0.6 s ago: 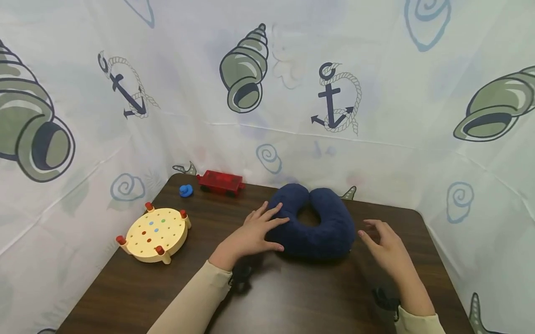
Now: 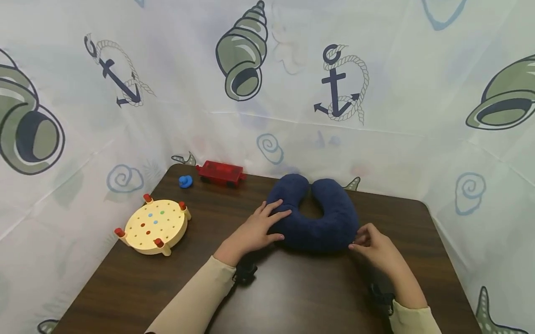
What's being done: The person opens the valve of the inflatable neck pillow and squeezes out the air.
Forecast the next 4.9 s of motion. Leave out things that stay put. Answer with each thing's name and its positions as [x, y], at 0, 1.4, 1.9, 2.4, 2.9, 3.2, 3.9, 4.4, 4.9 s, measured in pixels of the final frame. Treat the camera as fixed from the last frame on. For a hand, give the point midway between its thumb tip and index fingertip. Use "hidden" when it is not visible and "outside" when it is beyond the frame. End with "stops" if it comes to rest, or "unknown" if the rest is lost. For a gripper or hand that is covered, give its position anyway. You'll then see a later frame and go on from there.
left hand: [281, 224] [283, 220] [277, 215] [278, 214] [276, 211] [276, 211] [291, 234] [284, 234] [282, 226]
right hand: [345, 241] [336, 249] [321, 248] [286, 246] [267, 241] [264, 241] [310, 242] [314, 243] [309, 234]

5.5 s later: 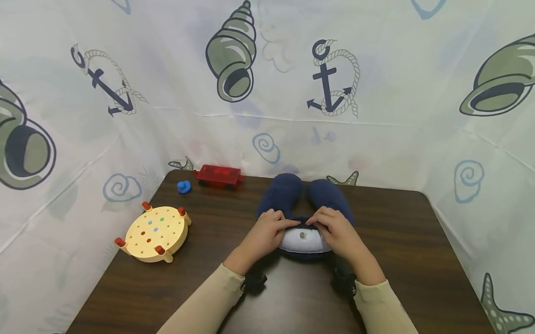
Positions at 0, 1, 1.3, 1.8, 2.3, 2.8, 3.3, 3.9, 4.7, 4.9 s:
left hand: [285, 223] [291, 239] [291, 239] [291, 238] [291, 237] [290, 236] [290, 235] [283, 222] [279, 218] [278, 219]
right hand: [302, 225] [298, 241] [299, 242] [300, 240] [301, 235] [298, 235] stops

